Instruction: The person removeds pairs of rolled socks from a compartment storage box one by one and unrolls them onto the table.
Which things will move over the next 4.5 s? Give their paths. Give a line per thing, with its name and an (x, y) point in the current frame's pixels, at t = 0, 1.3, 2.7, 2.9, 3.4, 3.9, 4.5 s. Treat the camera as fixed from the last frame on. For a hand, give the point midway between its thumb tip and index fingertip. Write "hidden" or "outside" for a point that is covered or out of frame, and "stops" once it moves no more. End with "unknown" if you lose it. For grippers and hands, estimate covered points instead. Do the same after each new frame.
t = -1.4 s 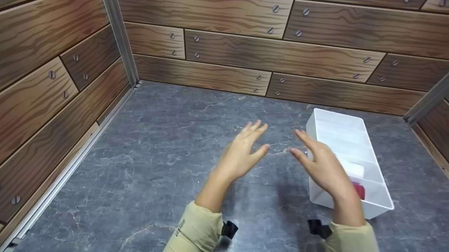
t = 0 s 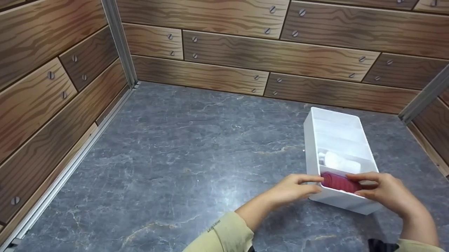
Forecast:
red sock with yellow cuff and purple toe: (340, 183) (342, 182) (281, 173) (267, 179) (257, 193) (256, 191) (256, 187)
red sock with yellow cuff and purple toe: (340, 183) (342, 182) (281, 173) (267, 179) (257, 193) (256, 191) (258, 186)
left hand: (326, 186) (323, 184) (276, 177) (261, 184) (251, 193) (258, 181) (261, 178)
right hand: (351, 187) (359, 182) (305, 170) (287, 175) (276, 186) (275, 183) (270, 184)

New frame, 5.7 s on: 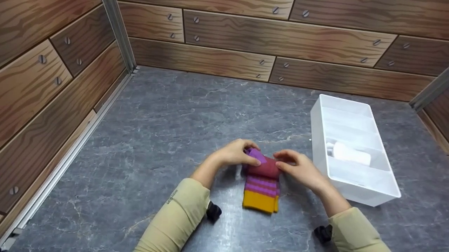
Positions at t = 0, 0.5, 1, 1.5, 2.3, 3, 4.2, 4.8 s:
red sock with yellow cuff and purple toe: (262, 178) (262, 177) (263, 179) (263, 178) (262, 185) (263, 189) (263, 186) (263, 184)
red sock with yellow cuff and purple toe: (264, 175) (265, 176) (265, 178) (265, 178) (265, 185) (265, 190) (265, 187) (265, 185)
left hand: (265, 160) (268, 154) (266, 158) (264, 151) (268, 151) (268, 150) (271, 159) (271, 161)
right hand: (279, 162) (274, 164) (279, 158) (278, 157) (281, 160) (283, 156) (285, 148) (282, 150)

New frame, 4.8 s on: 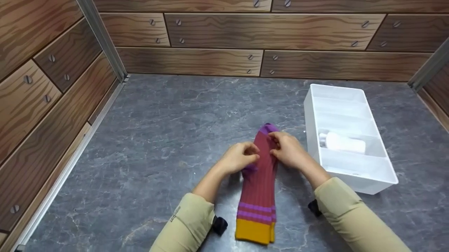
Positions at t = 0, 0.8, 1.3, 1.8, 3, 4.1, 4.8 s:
red sock with yellow cuff and purple toe: (260, 181) (261, 182) (260, 181) (260, 180) (255, 163) (258, 161) (268, 164)
red sock with yellow cuff and purple toe: (262, 182) (263, 183) (262, 181) (262, 181) (256, 166) (255, 163) (264, 165)
left hand: (265, 157) (265, 160) (264, 163) (264, 164) (257, 183) (256, 151) (268, 152)
right hand: (276, 145) (276, 144) (277, 145) (277, 145) (282, 157) (261, 201) (259, 205)

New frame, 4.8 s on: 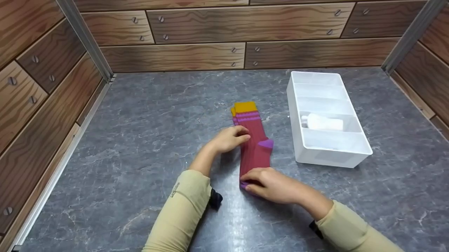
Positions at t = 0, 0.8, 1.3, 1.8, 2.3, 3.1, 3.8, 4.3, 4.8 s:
red sock with yellow cuff and purple toe: (254, 146) (254, 136) (254, 136) (254, 136) (254, 136) (254, 136) (254, 136) (256, 149) (258, 149)
red sock with yellow cuff and purple toe: (250, 147) (259, 138) stops
left hand: (255, 137) (302, 140) (309, 141) (325, 125) (324, 123) (322, 128) (322, 123) (248, 111) (247, 109)
right hand: (249, 185) (319, 143) (362, 140) (363, 141) (362, 140) (363, 140) (363, 140) (309, 158) (276, 185)

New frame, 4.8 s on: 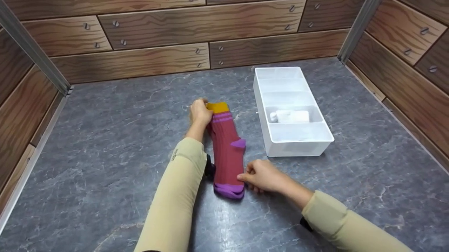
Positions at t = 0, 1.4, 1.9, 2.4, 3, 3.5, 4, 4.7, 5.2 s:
red sock with yellow cuff and purple toe: (229, 149) (248, 147) (246, 147) (241, 146) (243, 151) stops
red sock with yellow cuff and purple toe: (221, 150) (225, 153) (213, 152) (204, 151) (210, 132) stops
left hand: (217, 110) (234, 127) (222, 132) (216, 130) (275, 110) (290, 120) stops
right hand: (249, 182) (262, 174) (247, 177) (240, 174) (300, 133) (329, 129) stops

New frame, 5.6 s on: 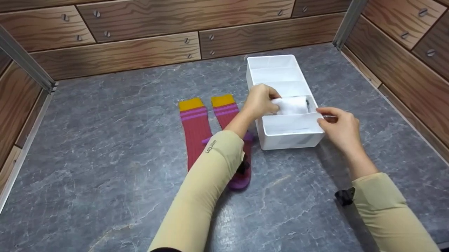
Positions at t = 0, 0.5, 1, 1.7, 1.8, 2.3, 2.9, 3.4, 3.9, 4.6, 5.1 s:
pair of white socks: (290, 106) (287, 101) (285, 101) (274, 96) (272, 95) (227, 100) (171, 145) (163, 169) (158, 171) (154, 169) (156, 167)
left hand: (284, 108) (280, 102) (277, 101) (262, 93) (260, 92) (213, 97) (163, 129) (163, 145) (166, 151) (158, 140) (154, 150)
right hand: (322, 118) (323, 118) (322, 118) (300, 110) (296, 109) (259, 109) (186, 143) (176, 164) (175, 169) (175, 173) (173, 163)

